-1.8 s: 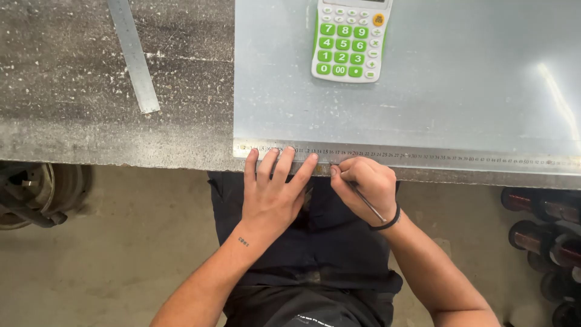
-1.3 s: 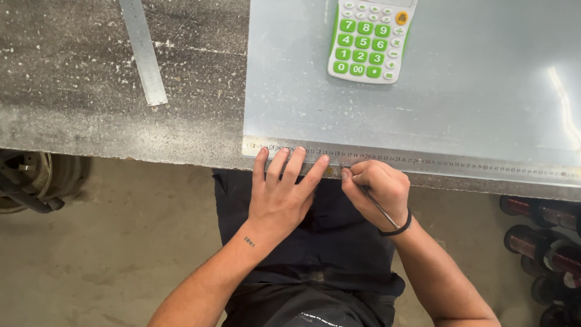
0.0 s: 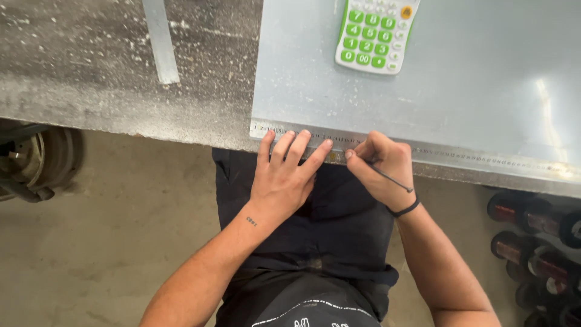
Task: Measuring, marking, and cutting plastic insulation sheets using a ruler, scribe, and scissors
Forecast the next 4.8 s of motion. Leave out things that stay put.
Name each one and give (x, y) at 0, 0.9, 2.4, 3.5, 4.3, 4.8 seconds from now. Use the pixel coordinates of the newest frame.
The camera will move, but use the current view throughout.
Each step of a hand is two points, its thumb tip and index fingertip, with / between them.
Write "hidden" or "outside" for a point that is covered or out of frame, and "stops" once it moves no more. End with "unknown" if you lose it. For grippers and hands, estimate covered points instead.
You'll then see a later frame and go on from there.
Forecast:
thin metal scribe: (383, 174) (381, 172) (405, 165) (396, 178) stops
long steel ruler: (418, 153) (428, 157) (446, 160) (438, 155) (432, 153) (431, 153)
left hand: (312, 168)/(330, 143) (312, 173)/(330, 145) (317, 173)/(330, 145) (339, 173)/(353, 148) stops
right hand: (348, 153)/(361, 160) (350, 151)/(362, 161) (373, 151)/(380, 146) (362, 157)/(376, 165) stops

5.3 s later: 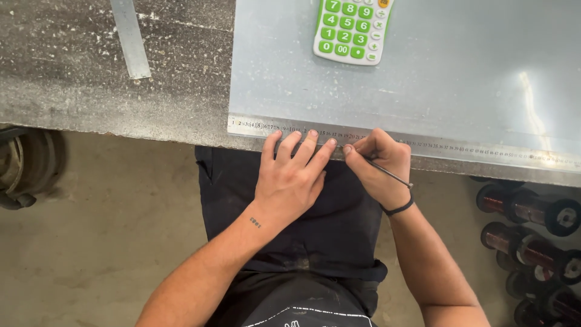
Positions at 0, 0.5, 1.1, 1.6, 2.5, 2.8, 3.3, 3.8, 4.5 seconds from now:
thin metal scribe: (380, 168) (378, 171) (389, 117) (403, 141) (395, 175) (392, 175) (384, 181) (387, 180) (394, 172)
long steel ruler: (413, 145) (412, 145) (440, 153) (444, 151) (432, 146) stops
right hand: (346, 148)/(359, 155) (344, 150)/(360, 158) (372, 88)/(369, 68) (376, 111)/(371, 93) (364, 155)/(372, 149) (363, 159)/(370, 159) (359, 157)/(367, 161) stops

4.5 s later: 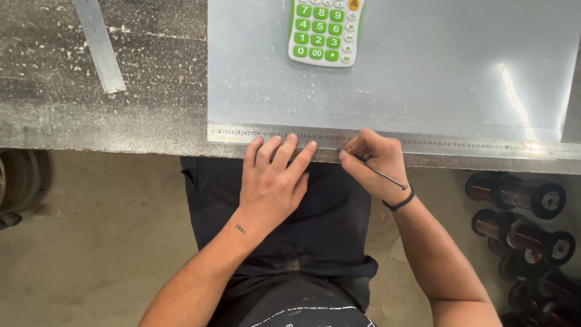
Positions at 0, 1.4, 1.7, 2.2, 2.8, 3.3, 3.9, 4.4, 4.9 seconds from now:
thin metal scribe: (374, 170) (374, 170) (375, 173) (374, 170) (374, 170) (387, 150) (358, 103) (408, 141) (401, 138)
long steel ruler: (406, 144) (400, 141) (403, 143) (401, 141) (401, 142) (423, 145) (429, 148) (438, 144) (434, 139)
left hand: (304, 173)/(315, 145) (304, 171)/(313, 143) (303, 173)/(313, 143) (303, 174)/(313, 143) (303, 174)/(313, 143) (303, 174)/(313, 143) (307, 176)/(315, 146) (307, 170)/(316, 144) (332, 165)/(338, 139)
right hand: (341, 155)/(350, 157) (341, 155)/(350, 156) (341, 157)/(350, 158) (340, 155)/(350, 157) (339, 153)/(350, 156) (353, 130)/(361, 124) (340, 90)/(343, 67) (370, 136)/(365, 137) (361, 139)/(370, 136)

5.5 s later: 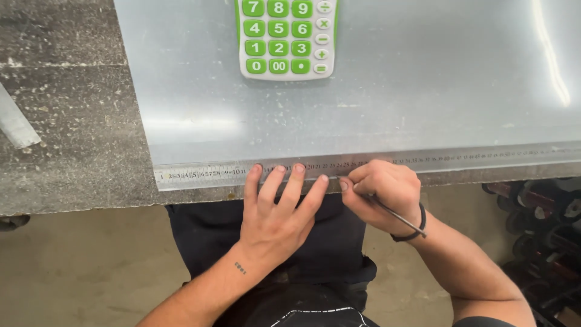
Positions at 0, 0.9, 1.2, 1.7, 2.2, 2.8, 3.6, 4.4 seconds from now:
thin metal scribe: (386, 209) (385, 214) (384, 216) (383, 213) (384, 211) (388, 210) (406, 201) (346, 157)
long steel ruler: (409, 161) (397, 157) (397, 156) (398, 155) (399, 156) (401, 157) (428, 160) (441, 187)
left hand: (310, 200)/(324, 179) (320, 191)/(326, 176) (319, 190)/(326, 177) (321, 191)/(327, 176) (311, 194)/(320, 177) (309, 194)/(320, 175) (304, 196)/(319, 177) (315, 205)/(319, 184)
right hand: (342, 182)/(356, 196) (344, 184)/(365, 198) (344, 183)/(366, 199) (343, 181)/(365, 196) (344, 181)/(364, 195) (344, 183)/(364, 196) (356, 179)/(380, 188) (314, 147)/(324, 111)

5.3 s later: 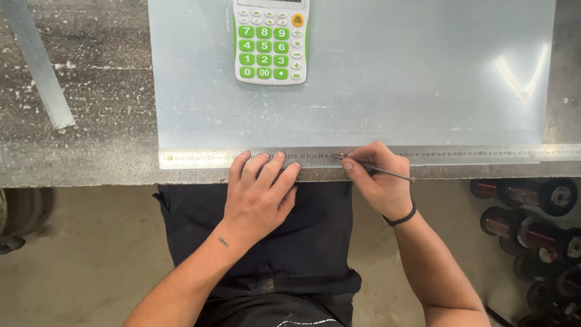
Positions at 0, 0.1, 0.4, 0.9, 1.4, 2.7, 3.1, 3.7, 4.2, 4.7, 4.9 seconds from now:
thin metal scribe: (375, 169) (374, 169) (381, 176) (379, 177) (381, 181) (355, 178) (387, 167) (480, 140) (466, 58) (463, 55) (461, 55)
long steel ruler: (410, 155) (409, 156) (411, 154) (409, 153) (412, 153) (388, 154) (417, 159) (409, 129) (396, 51) (391, 46) (390, 49)
green and white calculator: (271, 31) (271, 31) (271, 31) (271, 31) (271, 31) (271, 31) (271, 31) (271, 31) outside outside outside
left hand: (292, 184)/(296, 165) (293, 184)/(297, 165) (290, 179)/(300, 163) (289, 177)/(300, 163) (290, 178)/(300, 162) (288, 177)/(294, 162) (260, 183)/(257, 152) (180, 115)/(174, 76) (162, 22)/outside (144, 19)/outside (141, 50)/(126, 5)
right hand: (345, 159)/(351, 157) (343, 161)/(352, 158) (345, 165)/(358, 169) (343, 164)/(356, 170) (345, 163)/(360, 172) (320, 167)/(334, 172) (359, 151)/(364, 153) (445, 143)/(487, 106) (439, 58)/(469, 24) (442, 51)/(466, 24) (443, 46)/(469, 25)

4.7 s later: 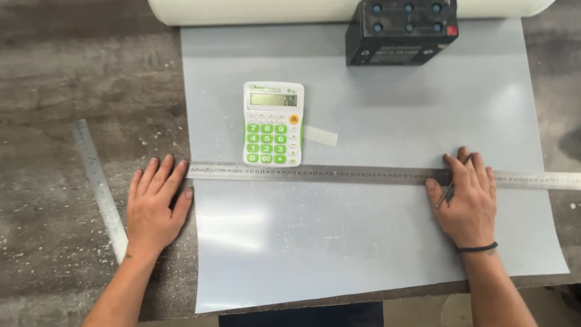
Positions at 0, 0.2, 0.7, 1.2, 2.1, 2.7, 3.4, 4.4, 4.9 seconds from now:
thin metal scribe: (450, 184) (450, 182) (463, 132) (376, 205) (255, 258) (238, 270) (239, 273) outside (254, 271)
long steel ruler: (386, 175) (387, 171) (401, 112) (373, 121) stops
short steel ruler: (101, 189) (101, 189) (111, 205) (168, 278) (208, 272) (204, 275) (207, 277) (210, 275) (206, 279)
green and white calculator: (273, 124) (274, 125) (294, 71) (258, 111) (258, 111) (258, 111) (258, 111) hidden hidden
left hand: (187, 191)/(183, 163) (185, 213)/(175, 182) (151, 267)/(125, 237) outside (204, 315)/(200, 265) (201, 316)/(193, 265) outside/(199, 266) (207, 326)/(202, 266) outside/(198, 276)
right hand: (431, 182)/(449, 157) (431, 178)/(453, 154) (445, 127)/(471, 124) (369, 200)/(368, 186) (230, 264)/(231, 254) (215, 273)/(223, 274) (219, 274)/(224, 277) outside (231, 271)/(241, 271)

